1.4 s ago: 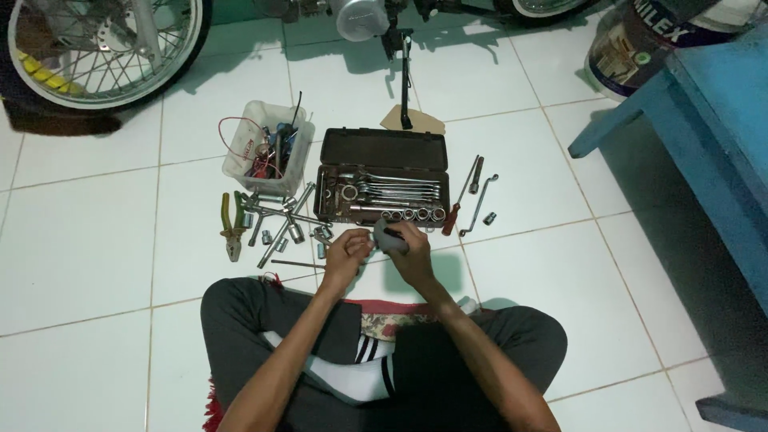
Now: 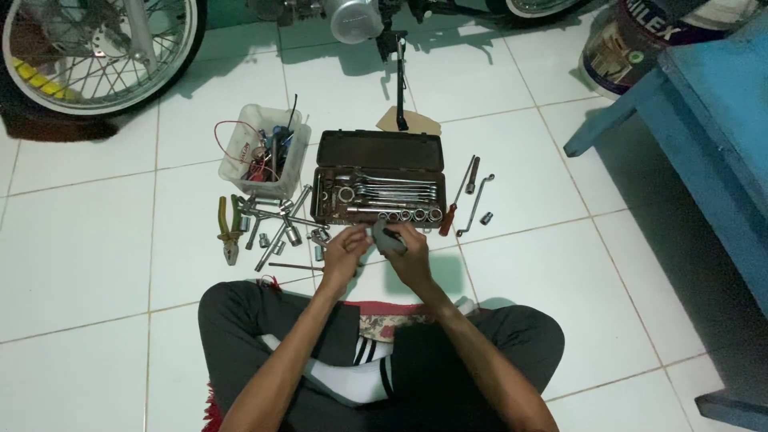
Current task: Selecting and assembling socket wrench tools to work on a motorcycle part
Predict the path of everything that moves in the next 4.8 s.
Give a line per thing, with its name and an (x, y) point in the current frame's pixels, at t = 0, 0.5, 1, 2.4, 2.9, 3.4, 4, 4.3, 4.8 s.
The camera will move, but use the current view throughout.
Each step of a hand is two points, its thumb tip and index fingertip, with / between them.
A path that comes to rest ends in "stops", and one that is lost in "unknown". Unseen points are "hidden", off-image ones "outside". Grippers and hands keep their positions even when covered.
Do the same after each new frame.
chrome socket: (368, 232) (367, 230) (366, 235) (363, 239) (362, 247) (365, 232) (373, 241) (369, 235) (361, 229)

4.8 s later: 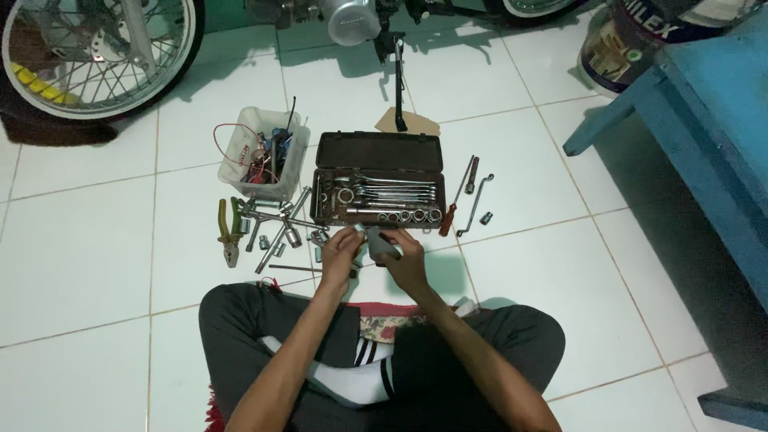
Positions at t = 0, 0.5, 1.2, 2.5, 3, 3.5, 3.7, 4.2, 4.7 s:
gray cloth with yellow patch: (380, 245) (393, 233) (383, 244) (388, 240) (390, 237) (384, 249) (381, 245) (378, 247) (384, 240)
chrome socket: (360, 229) (368, 239) (364, 240) (373, 231) (371, 233) (369, 254) (366, 246) stops
left hand: (362, 234)/(356, 227) (368, 244)/(362, 235) (369, 252)/(369, 240) (374, 237)/(366, 225) (371, 241)/(363, 225) (374, 261)/(375, 245) (367, 252)/(369, 237) (366, 256)/(365, 238) (376, 254)/(373, 240)
right hand: (380, 252)/(379, 232) (398, 244)/(398, 223) (385, 246)/(381, 234) (386, 243)/(394, 231) (395, 243)/(393, 224) (389, 249)/(383, 241) (388, 248)/(378, 238) (387, 252)/(375, 240) (394, 248)/(384, 233)

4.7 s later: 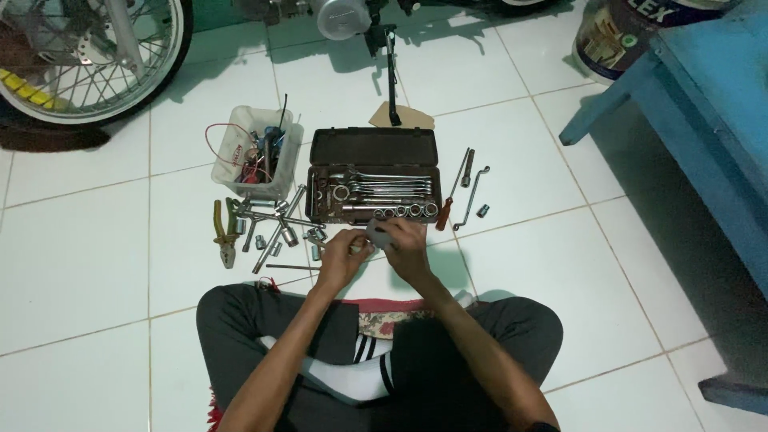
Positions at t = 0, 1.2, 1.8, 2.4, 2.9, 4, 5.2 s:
gray cloth with yellow patch: (379, 235) (380, 232) (380, 243) (380, 240) (381, 239) (370, 264) (410, 254)
chrome socket: (365, 239) (364, 235) (362, 227) (358, 230) (362, 230) (361, 230) (366, 209)
left hand: (371, 250)/(369, 236) (370, 241)/(370, 225) (364, 233)/(356, 219) (361, 236)/(349, 221) (367, 242)/(363, 226) (362, 233)/(354, 227) (367, 213)/(372, 206)
right hand: (389, 244)/(379, 228) (394, 240)/(375, 221) (384, 243)/(383, 227) (375, 250)/(374, 230) (380, 247)/(375, 228) (372, 267)/(363, 249) (377, 211)/(377, 205)

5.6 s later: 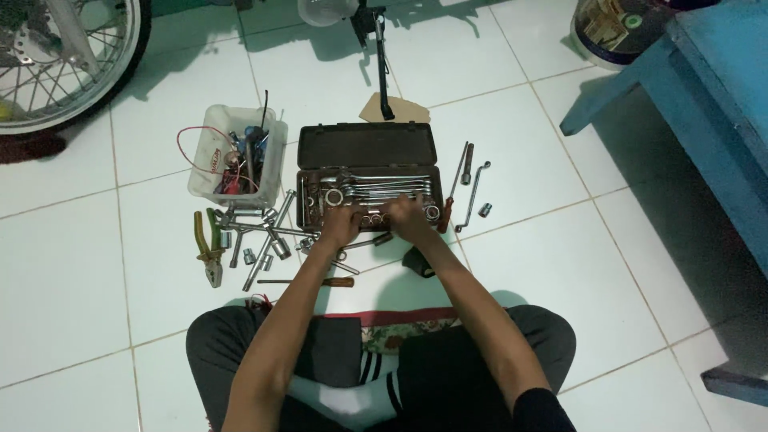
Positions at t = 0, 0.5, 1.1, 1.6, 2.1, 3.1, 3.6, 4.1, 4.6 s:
chrome socket: (307, 261) (307, 261) (307, 261) (307, 261) (313, 256) (318, 261) (327, 259) (364, 234) (371, 231)
left hand: (358, 214)/(366, 214) (355, 221)/(367, 216) (328, 218)/(330, 206) (275, 247)/(274, 239) (296, 252)/(302, 247) (313, 268)/(309, 261) (327, 266)/(323, 252) (359, 241)/(359, 225) (367, 236)/(367, 218)
right hand: (387, 213)/(390, 213) (379, 208)/(385, 209) (374, 219)/(372, 212) (330, 245)/(327, 242) (315, 265)/(306, 253) (316, 268)/(312, 261) (330, 268)/(327, 253) (368, 246)/(364, 221) (377, 241)/(375, 216)

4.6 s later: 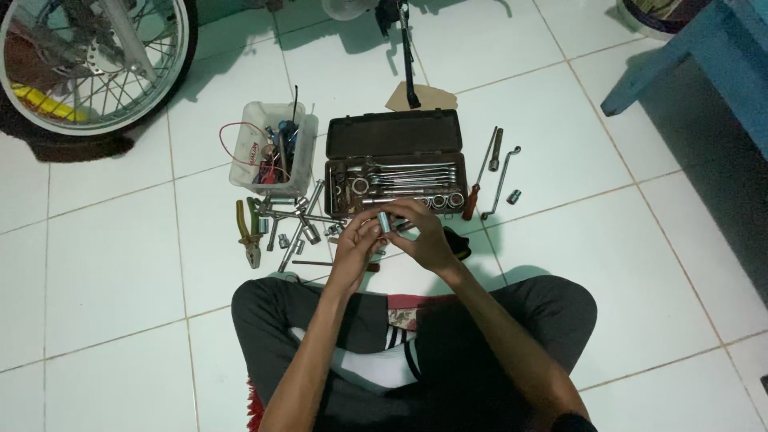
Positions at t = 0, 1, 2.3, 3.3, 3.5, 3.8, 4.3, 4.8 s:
gray cloth with yellow patch: (457, 245) (439, 247) (387, 249) (387, 249) (385, 254) (391, 243) (381, 256) (386, 252)
chrome socket: (384, 222) (368, 245) (371, 253) (374, 250) (373, 251) (363, 246) (367, 247) (371, 247)
left hand: (378, 227)/(379, 210) (369, 254)/(363, 242) (378, 258)/(372, 249) (375, 262)/(370, 246) (374, 262)/(369, 245) (362, 254)/(358, 241) (365, 254)/(362, 243) (367, 255)/(364, 240)
right hand: (386, 232)/(382, 208) (430, 256)/(438, 237) (382, 256)/(383, 237) (388, 259)/(385, 240) (387, 261)/(385, 243) (396, 249)/(391, 229) (383, 262)/(374, 246) (385, 259)/(381, 241)

